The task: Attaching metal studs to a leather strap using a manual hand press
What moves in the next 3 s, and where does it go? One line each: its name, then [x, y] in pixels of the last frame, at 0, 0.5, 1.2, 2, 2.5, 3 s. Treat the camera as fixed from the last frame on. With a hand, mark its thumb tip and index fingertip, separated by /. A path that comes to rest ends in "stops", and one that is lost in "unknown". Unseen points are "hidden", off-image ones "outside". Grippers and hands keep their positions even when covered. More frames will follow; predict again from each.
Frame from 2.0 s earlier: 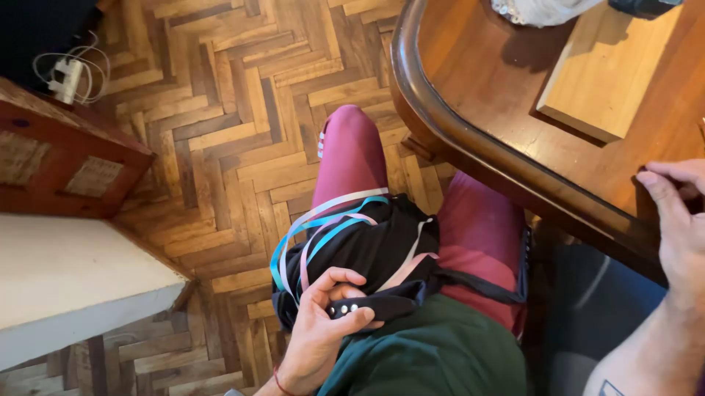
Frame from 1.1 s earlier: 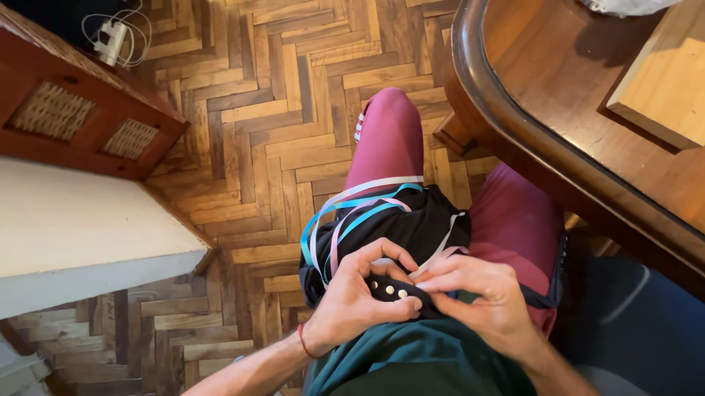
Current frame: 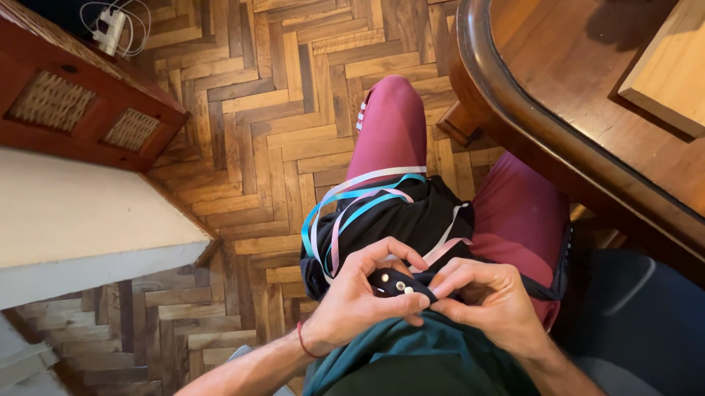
black studded strap: [405, 286] [403, 284] [410, 296] [420, 298] [415, 312] [413, 309]
left hand: [430, 300]/[422, 271] [428, 293]/[427, 285] [426, 300]/[429, 290] [423, 301]/[426, 301] [420, 319]/[422, 316] [421, 317]/[417, 304]
right hand: [435, 306]/[437, 298] [439, 302]/[445, 291] [440, 302]/[447, 288] [442, 308]/[443, 301] [444, 322]/[442, 322] [437, 330]/[443, 320]

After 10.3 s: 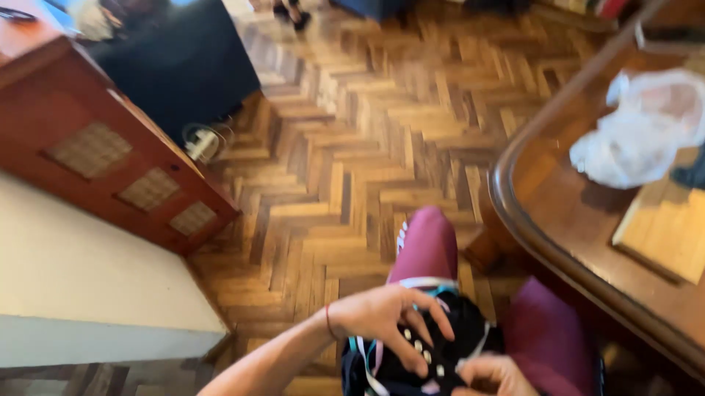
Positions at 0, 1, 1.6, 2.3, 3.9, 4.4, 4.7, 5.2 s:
black studded strap: [432, 363] [440, 361] [454, 382] [458, 375] [460, 366] [459, 371] [456, 363] [456, 355]
left hand: [423, 372]/[448, 339] [420, 336]/[436, 310] [413, 340]/[438, 322] [461, 389]/[459, 367] outside/[459, 345] outside/[465, 364] [468, 392]/[464, 355] [469, 390]/[464, 349]

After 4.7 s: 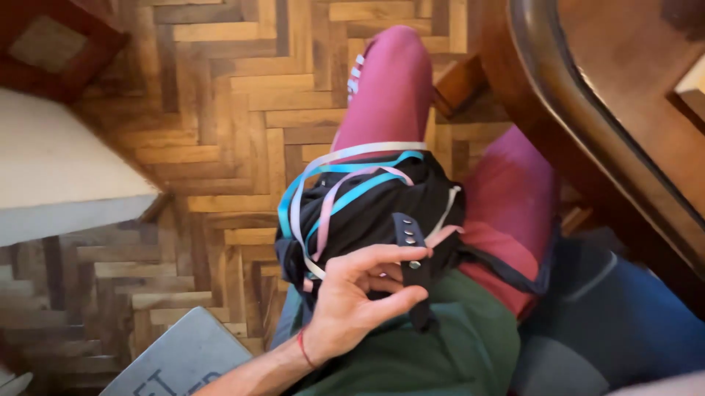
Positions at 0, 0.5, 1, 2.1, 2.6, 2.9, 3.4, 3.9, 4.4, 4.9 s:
yellow-handled seam ripper: hidden [470, 343] [452, 332] [454, 338] [452, 337] [453, 338] [453, 337] [449, 334] [447, 335] [438, 329]
left hand: [425, 296]/[424, 253] [427, 299]/[428, 253] [423, 301]/[422, 250] [423, 303]/[420, 248] [423, 307]/[421, 252] [425, 311]/[413, 237] [419, 308]/[398, 223] [419, 303]/[397, 222] stops

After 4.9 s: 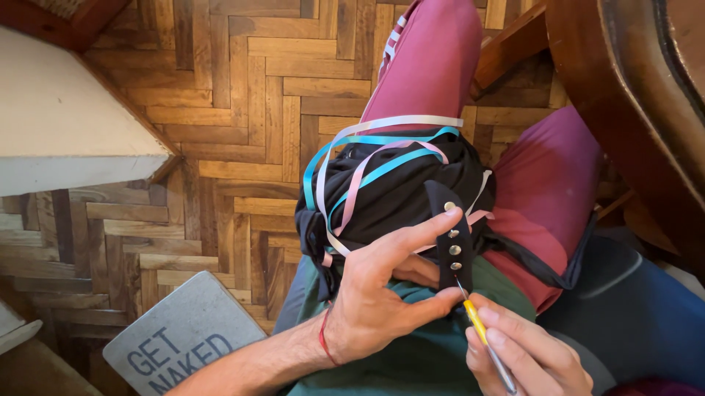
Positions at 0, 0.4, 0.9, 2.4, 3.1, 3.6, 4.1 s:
black studded strap: [455, 250] [452, 243] [448, 245] [469, 249] [464, 253] [464, 248] [442, 249]
yellow-handled seam ripper: [477, 323] [479, 322] [465, 311] [496, 301] [496, 302] [510, 307] hidden
left hand: [462, 294]/[449, 213] [457, 288]/[445, 205] [455, 285]/[437, 204] [479, 299]/[449, 193] [471, 288]/[445, 197] [469, 273]/[441, 190] [447, 269]/[420, 192]
right hand: [471, 337]/[492, 331] [471, 336]/[493, 336] [457, 330]/[475, 314] [477, 295]/[494, 294] [474, 285]/[492, 295] [490, 289]/[504, 292] outside

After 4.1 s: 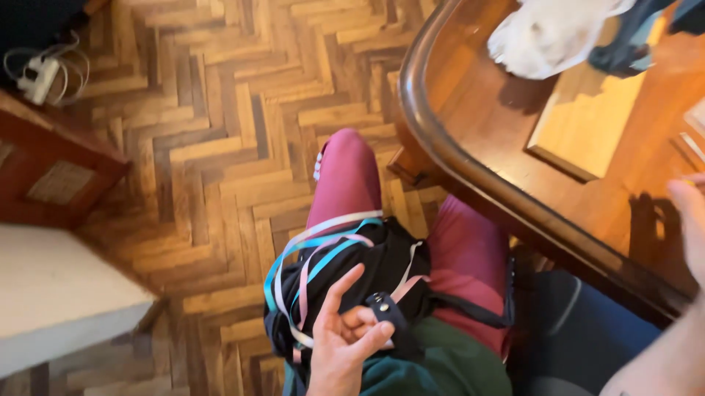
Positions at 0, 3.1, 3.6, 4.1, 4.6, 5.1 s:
right hand: [669, 177]/[678, 175] [528, 35]/[526, 38] [541, 22]/[535, 29] [550, 13]/[547, 0] [576, 34]/[581, 31] [436, 296]/[426, 290]

